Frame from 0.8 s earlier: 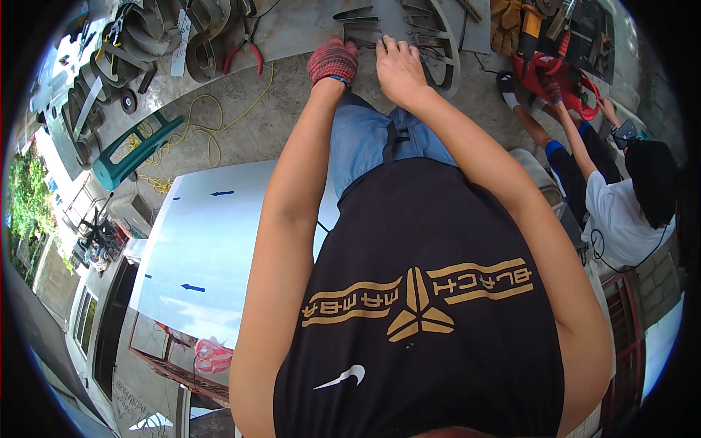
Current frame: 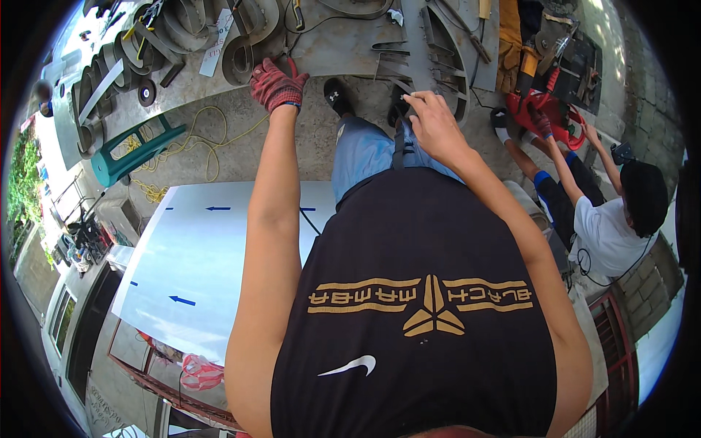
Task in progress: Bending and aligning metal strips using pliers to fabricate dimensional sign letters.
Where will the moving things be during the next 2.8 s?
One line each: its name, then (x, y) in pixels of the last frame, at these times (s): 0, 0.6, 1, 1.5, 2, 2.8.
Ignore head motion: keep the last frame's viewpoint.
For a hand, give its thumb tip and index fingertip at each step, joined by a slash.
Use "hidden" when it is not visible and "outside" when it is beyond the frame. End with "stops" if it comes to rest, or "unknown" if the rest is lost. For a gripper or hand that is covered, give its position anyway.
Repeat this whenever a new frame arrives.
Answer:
dark metal hammer: (462, 28) (462, 28) (461, 22) (456, 19) (502, 50) (458, 106)
left hand: (305, 75)/(267, 59) (310, 71)/(281, 59) (357, 70)/(346, 66) (377, 75)/(359, 67) (449, 98)/(437, 72) (422, 121)/(427, 119)
right hand: (415, 118)/(408, 96) (455, 90)/(452, 74) (483, 44)/(481, 38) (455, 19)/(457, 10) (493, 51)/(493, 42) (488, 109)/(482, 103)

